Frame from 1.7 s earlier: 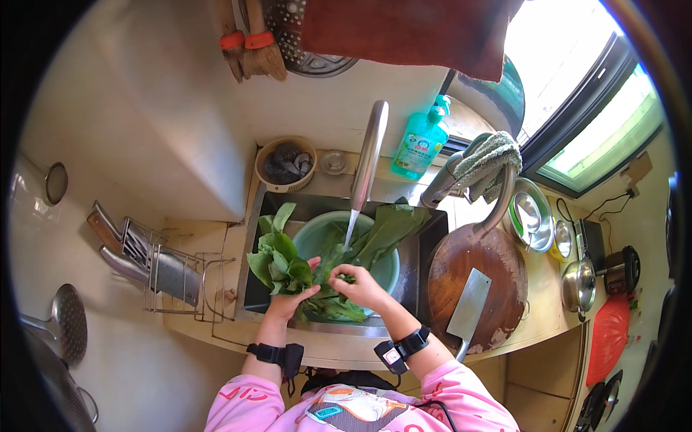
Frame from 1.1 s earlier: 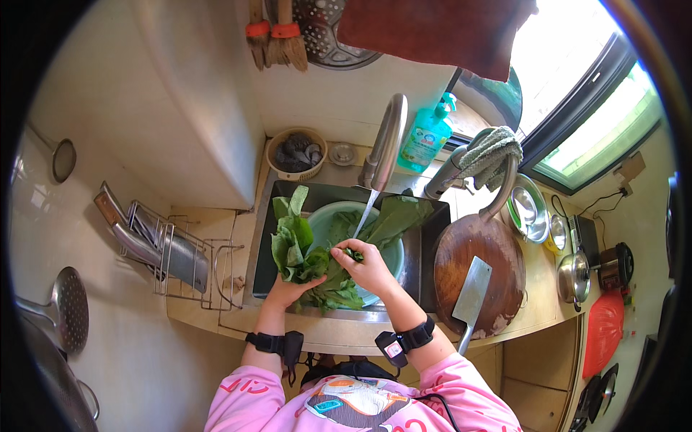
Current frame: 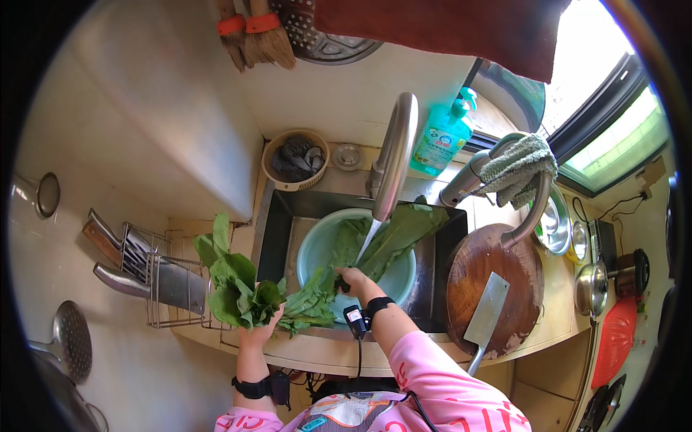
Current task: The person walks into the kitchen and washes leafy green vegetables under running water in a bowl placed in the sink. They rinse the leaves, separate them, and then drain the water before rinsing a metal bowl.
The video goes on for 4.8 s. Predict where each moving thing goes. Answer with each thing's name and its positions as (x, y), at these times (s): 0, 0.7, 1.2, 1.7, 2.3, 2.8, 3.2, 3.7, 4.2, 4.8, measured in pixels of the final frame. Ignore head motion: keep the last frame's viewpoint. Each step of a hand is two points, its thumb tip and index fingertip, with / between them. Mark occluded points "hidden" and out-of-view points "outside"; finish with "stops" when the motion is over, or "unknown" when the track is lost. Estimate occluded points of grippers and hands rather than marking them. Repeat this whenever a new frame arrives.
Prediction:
bunch of leafy greens: (254, 292) (277, 283) (290, 287) (315, 259) (296, 271) (301, 266) stops
large green leaf: (400, 234) (400, 234) (400, 234) (400, 234) (400, 234) (400, 234) (399, 231) (385, 236) (301, 272) (305, 278)
handful of torn leaf scraps: (341, 284) hidden hidden (400, 248) hidden hidden hidden (396, 238) (385, 255) (396, 260)
left hand: (278, 304)/(269, 295) (285, 275)/(284, 254) (309, 279)/(298, 254) (315, 254)/(301, 243) (297, 271)/(278, 267) (301, 268)/(289, 261) (309, 268)/(301, 266) (333, 291)/(312, 273) (295, 267)/(299, 257) (286, 269)/(291, 263)
right hand: (333, 267)/(334, 274) (340, 294)/(351, 289) (368, 284)/(372, 283) (394, 248)/(397, 238) (361, 221)/(363, 198) (406, 239)/(423, 231) (410, 229)/(429, 226) (385, 233)/(389, 232) (368, 255)/(372, 241) (378, 257)/(380, 247)

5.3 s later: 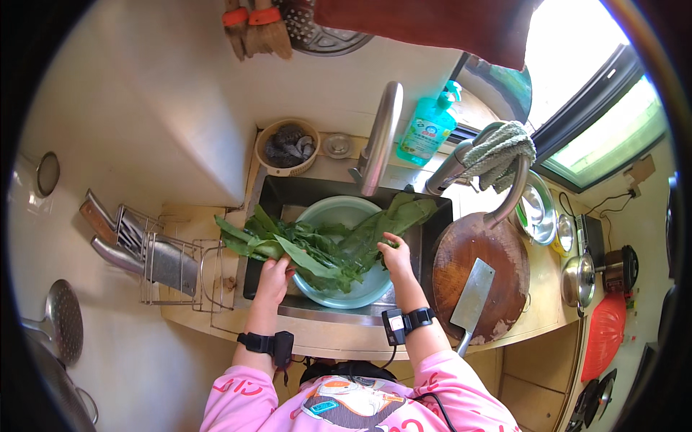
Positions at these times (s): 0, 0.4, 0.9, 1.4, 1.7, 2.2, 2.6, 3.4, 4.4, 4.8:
large green leaf: (303, 257) (256, 265) (256, 265) (256, 265) (256, 265) (256, 265) (256, 265) hidden hidden hidden
long green leaves: (396, 219) (388, 222) (392, 221) (306, 239) (306, 246) (314, 257) (290, 250) (293, 233) (290, 249) (289, 238)
handful of torn leaf scraps: (388, 245) (382, 245) (380, 245) (337, 276) (338, 268) (356, 255) (354, 263) (350, 268) (396, 233) (387, 248)
left hand: (287, 251)/(291, 249) (282, 256)/(279, 252) (311, 273)/(309, 268) (314, 251)/(312, 245) (313, 263)/(316, 252) (315, 263)/(330, 260) (305, 252)/(305, 249) (307, 238)/(304, 242) (303, 263)/(300, 261) (305, 245)/(299, 242)
right hand: (376, 244)/(383, 234) (371, 244)/(382, 236) (372, 244)/(381, 235) (334, 276)/(331, 263) (329, 266)/(330, 252) (336, 257)/(343, 229) (347, 270)/(347, 257) (339, 273)/(337, 266) (385, 221)/(385, 223) (385, 234)/(378, 236)

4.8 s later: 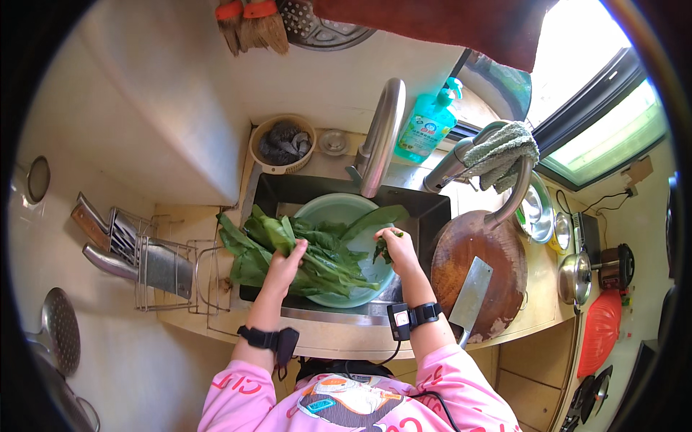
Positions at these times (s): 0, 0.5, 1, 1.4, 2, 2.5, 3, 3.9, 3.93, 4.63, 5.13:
handful of torn leaf scraps: (384, 246) hidden hidden hidden (271, 367) (282, 345) stops
left hand: (302, 244)/(296, 241) (306, 267)/(299, 251) (304, 269)/(320, 259) (245, 323)/(257, 329) (254, 382)/(250, 377) (244, 373)/(242, 368) (298, 308)/(298, 299) (242, 366)/(244, 353) (241, 375)/(243, 363) (291, 403)/(294, 397) (289, 345)/(292, 342)
right hand: (382, 232)/(375, 234) (334, 233)/(333, 252) (297, 293)/(314, 268) (358, 251)/(348, 254) (332, 264)/(324, 265) (351, 249)/(347, 250) (353, 280)/(358, 272) (337, 251)/(345, 238) (332, 248)/(342, 236) (298, 347)/(295, 337) (305, 320)/(302, 309)

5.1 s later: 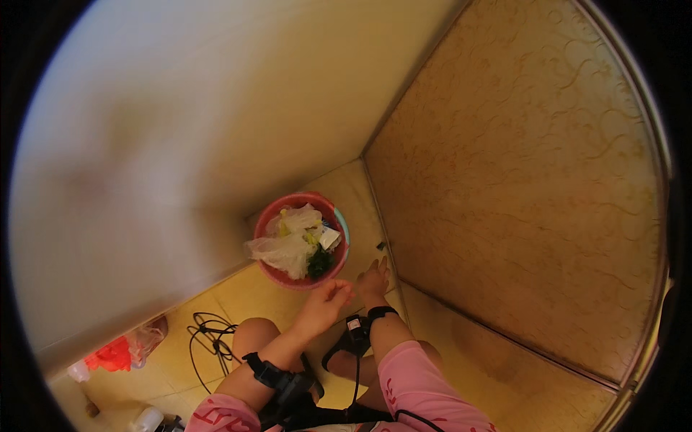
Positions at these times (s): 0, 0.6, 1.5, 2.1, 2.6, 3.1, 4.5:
bunch of leafy greens: (662, 259) (662, 259) (662, 259) (662, 259) (610, 241) (603, 251) (623, 245)
small leaf fragment: (381, 245) (389, 233) hidden hidden hidden hidden hidden
left hand: (347, 288)/(349, 286) (329, 296)/(332, 292) unknown
right hand: (363, 276)/(376, 262) (371, 247)/(381, 234) unknown

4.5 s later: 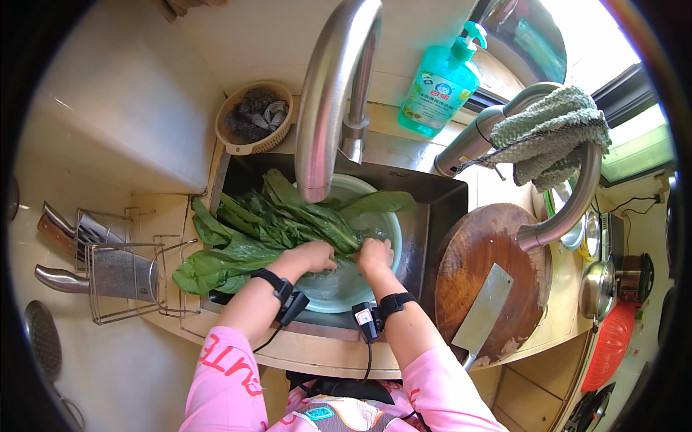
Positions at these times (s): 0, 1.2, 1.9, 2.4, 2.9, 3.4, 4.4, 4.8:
left hand: (330, 273)/(328, 263) (327, 256)/(333, 240) (325, 252)/(325, 251) (334, 250)/(345, 238) (327, 247)/(332, 236) (338, 248)/(346, 240) (333, 253)/(341, 243) (335, 261)/(345, 252)
right hand: (359, 254)/(365, 249) (346, 266)/(351, 260) (355, 268)/(366, 251) (349, 270)/(352, 263) (349, 261)/(357, 262) (354, 263)/(353, 252) (345, 267)/(351, 264) (345, 269)/(349, 263)

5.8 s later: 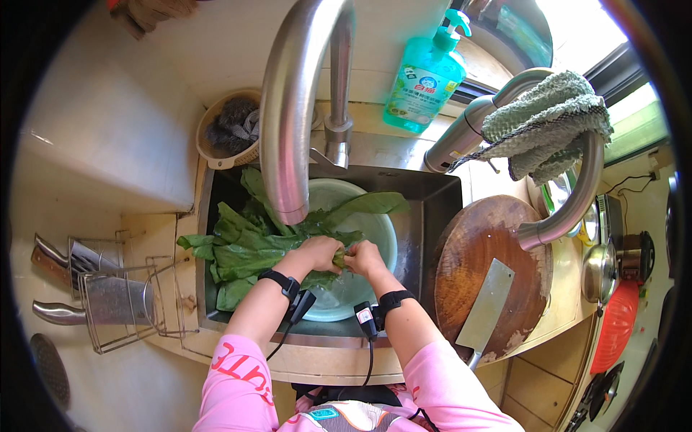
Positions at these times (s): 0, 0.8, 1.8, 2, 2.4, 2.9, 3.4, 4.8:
bunch of leafy greens: (259, 246) (254, 254) (264, 234) (266, 241) (264, 241) (263, 238) (254, 227) (269, 235)
left hand: (338, 273)/(338, 253) (328, 276)/(338, 265) (325, 267)/(335, 261) (324, 261)/(334, 255) (330, 259)/(342, 249) (327, 260)/(330, 245) (299, 253)/(287, 240) (326, 270)/(330, 259)
right hand: (345, 260)/(349, 262) (360, 252)/(361, 239) (345, 271)/(350, 269) (348, 270)/(355, 266) (344, 274)/(351, 263) (325, 270)/(325, 259) (303, 296)/(314, 284) (338, 267)/(341, 271)

